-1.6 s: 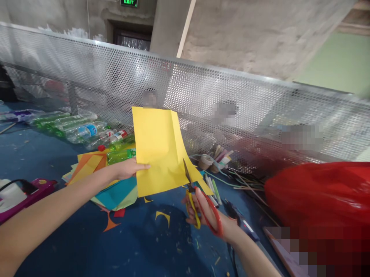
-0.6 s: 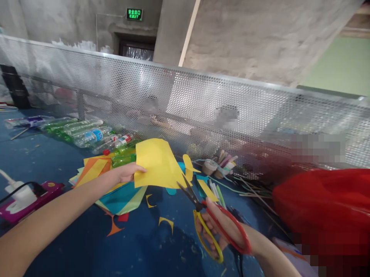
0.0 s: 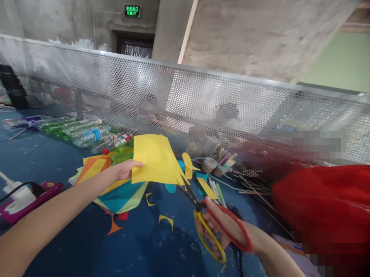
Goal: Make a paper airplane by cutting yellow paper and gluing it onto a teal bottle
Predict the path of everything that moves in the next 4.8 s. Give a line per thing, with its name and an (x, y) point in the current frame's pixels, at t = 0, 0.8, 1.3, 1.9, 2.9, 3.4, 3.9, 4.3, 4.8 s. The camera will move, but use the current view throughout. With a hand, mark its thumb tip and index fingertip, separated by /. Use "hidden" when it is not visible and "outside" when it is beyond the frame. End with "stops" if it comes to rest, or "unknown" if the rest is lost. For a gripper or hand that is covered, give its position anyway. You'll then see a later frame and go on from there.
large yellow paper sheet: (154, 160) (153, 160) (156, 157) (161, 161) (161, 159) (158, 160) (160, 164) stops
red and yellow handled scissors: (206, 212) (211, 209) (206, 212) (197, 206) (195, 202) stops
left hand: (146, 166)/(150, 166) (146, 166)/(150, 166) (146, 165)/(150, 164) (153, 171)/(156, 169) (154, 169)/(158, 166) (154, 169)/(158, 166) (154, 172)/(158, 170) (155, 172)/(158, 170) (151, 173)/(156, 172)
right hand: (202, 196)/(203, 234) (208, 193)/(205, 231) (202, 195)/(203, 234) (194, 192)/(191, 222) (192, 189)/(192, 214) (191, 188)/(194, 212) (194, 191)/(186, 209) (196, 189)/(187, 213) (199, 191)/(185, 221)

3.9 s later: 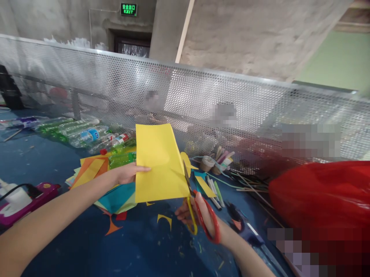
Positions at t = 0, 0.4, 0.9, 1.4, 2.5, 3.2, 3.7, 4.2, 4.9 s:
large yellow paper sheet: (158, 163) (159, 165) (158, 164) (160, 169) (160, 168) (160, 167) (162, 169) (163, 174) (164, 174)
left hand: (152, 171)/(156, 169) (153, 172)/(157, 170) (149, 172)/(155, 171) (151, 177)/(158, 174) (152, 177)/(158, 174) (152, 176)/(159, 172) (152, 176)/(159, 173) (152, 182)/(159, 177) (152, 182)/(160, 179)
right hand: (192, 189)/(184, 208) (194, 187)/(185, 211) (196, 189)/(183, 220) (193, 190)/(177, 213) unknown

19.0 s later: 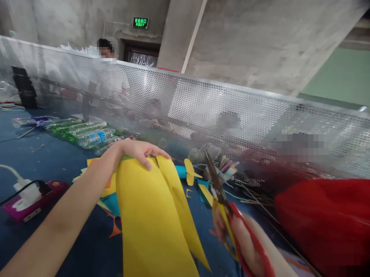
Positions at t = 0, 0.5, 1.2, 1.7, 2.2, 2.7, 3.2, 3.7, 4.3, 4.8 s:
large yellow paper sheet: (149, 219) (124, 175) stops
red and yellow handled scissors: hidden (209, 219) (202, 209) stops
yellow paper strip: (184, 209) (144, 166) (172, 182) (178, 219) (170, 229) (179, 212) (171, 217) (165, 218) (167, 210) (179, 215)
left hand: (153, 170)/(172, 158) (120, 149)/(129, 145) (177, 153)/(182, 156) (168, 162)/(170, 160) (171, 174)/(167, 171) (161, 174)/(163, 175) (157, 170)/(159, 170) (165, 178)/(164, 178) (169, 181)/(166, 187) (178, 193)/(183, 203)

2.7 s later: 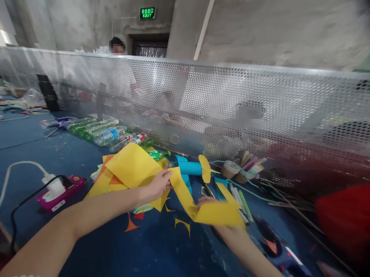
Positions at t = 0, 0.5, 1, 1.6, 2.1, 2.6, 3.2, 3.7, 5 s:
yellow paper strip: (195, 212) (186, 217) (180, 218) (181, 209) (195, 216) (195, 221) (195, 226) (204, 220) (211, 204)
left hand: (174, 171)/(176, 172) (169, 167)/(171, 167) (179, 176)/(177, 175) (183, 179)/(179, 185) (194, 192)/(199, 202) (199, 202)/(198, 211) (203, 206)/(202, 217) (204, 238)/(208, 237) (200, 219)/(195, 218)
right hand: (202, 212)/(199, 210) (188, 227)/(182, 218) (198, 242)/(177, 217) (186, 226)/(182, 217) (195, 208)/(192, 207) (200, 203)/(207, 208) (206, 201)/(206, 202) (217, 197)/(218, 198) (231, 192)/(231, 194)

